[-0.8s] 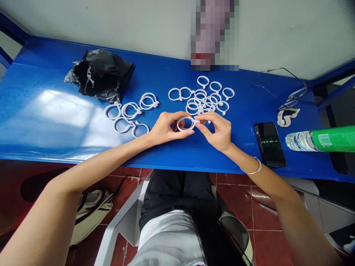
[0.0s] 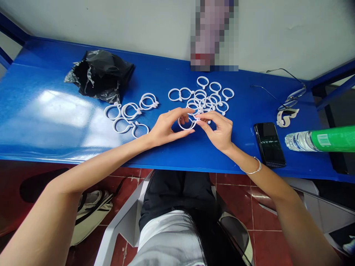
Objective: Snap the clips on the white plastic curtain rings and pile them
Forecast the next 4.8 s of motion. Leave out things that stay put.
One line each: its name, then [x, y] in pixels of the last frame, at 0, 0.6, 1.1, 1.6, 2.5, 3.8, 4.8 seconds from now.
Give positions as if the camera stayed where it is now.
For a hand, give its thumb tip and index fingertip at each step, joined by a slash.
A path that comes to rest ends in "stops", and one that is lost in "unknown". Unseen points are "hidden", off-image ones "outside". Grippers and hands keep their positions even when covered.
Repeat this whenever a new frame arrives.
left hand: [195, 132]/[195, 113] [195, 135]/[195, 117] [195, 134]/[196, 117] [195, 131]/[194, 111] [195, 137]/[190, 118] [196, 140]/[191, 120] [195, 139]/[191, 121]
right hand: [196, 122]/[194, 119] [196, 123]/[196, 123] [196, 123]/[197, 126] [197, 122]/[196, 121] [195, 126]/[193, 127] [194, 132]/[194, 127] [194, 128]/[196, 130]

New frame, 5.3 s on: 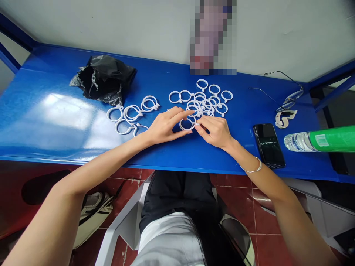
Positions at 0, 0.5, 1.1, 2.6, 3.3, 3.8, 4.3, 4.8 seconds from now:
white plastic curtain ring: [190, 122] [206, 114] hidden hidden hidden hidden hidden hidden
white plastic curtain ring: [150, 102] hidden hidden [185, 125] [197, 117] stops
white plastic curtain ring: [148, 106] hidden hidden [190, 138] [189, 124] [190, 121] [186, 116] hidden
left hand: [191, 131]/[195, 113] [159, 96]/[164, 90] [157, 108]/[158, 107] [193, 125]/[189, 120] [192, 121]/[185, 124] [193, 127]/[188, 124] [187, 123]/[184, 123] [158, 102]/[157, 104]
right hand: [195, 125]/[196, 128] [206, 108]/[209, 118] [198, 120]/[199, 127] [192, 128]/[193, 133] [203, 117]/[201, 124] [203, 119]/[201, 124] [200, 119]/[199, 124] [201, 120]/[200, 125]

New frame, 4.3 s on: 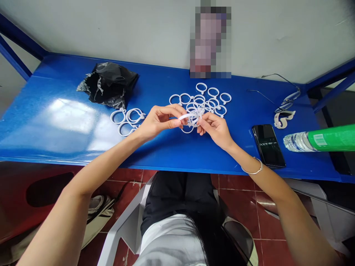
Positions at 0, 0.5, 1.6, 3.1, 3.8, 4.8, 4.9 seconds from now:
white plastic curtain ring: [195, 118] [194, 119] [188, 121] [186, 122] stops
white plastic curtain ring: [185, 117] hidden [154, 110] stops
left hand: [186, 123]/[184, 124] [159, 105]/[158, 107] [190, 129]/[190, 110] [189, 130]/[185, 114] [188, 132]/[184, 117] [190, 133]/[188, 116] [190, 133]/[189, 116]
right hand: [199, 121]/[198, 125] [200, 122]/[199, 126] [193, 126]/[191, 128] [196, 125]/[196, 121] [195, 126]/[196, 126] stops

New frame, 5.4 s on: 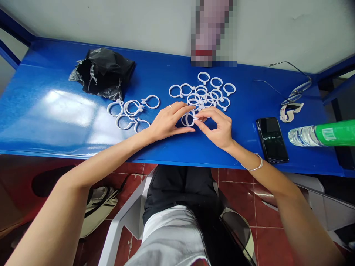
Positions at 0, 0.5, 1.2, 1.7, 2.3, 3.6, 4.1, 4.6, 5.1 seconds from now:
left hand: [195, 131]/[195, 109] [194, 130]/[194, 112] [195, 133]/[195, 117] [195, 132]/[196, 117] [194, 131]/[194, 115] [193, 129]/[195, 110] [193, 128]/[195, 109] [193, 127]/[193, 106] [192, 131]/[189, 108]
right hand: [195, 121]/[194, 119] [194, 123]/[191, 121] [194, 125]/[193, 125] [194, 125]/[192, 126] [194, 125]/[196, 125] [194, 123]/[199, 125] [196, 123]/[195, 119] stops

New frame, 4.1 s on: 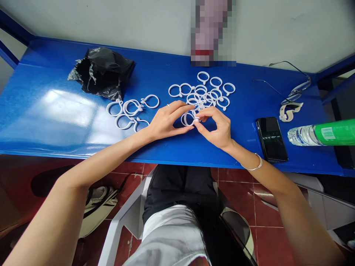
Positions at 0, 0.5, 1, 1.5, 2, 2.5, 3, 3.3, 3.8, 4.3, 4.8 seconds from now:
left hand: [192, 128]/[195, 109] [192, 127]/[193, 106] [191, 130]/[189, 108] [191, 131]/[190, 109] [193, 131]/[189, 111] [193, 131]/[191, 111] [192, 131]/[192, 108] [192, 126]/[190, 105] [192, 129]/[188, 109] stops

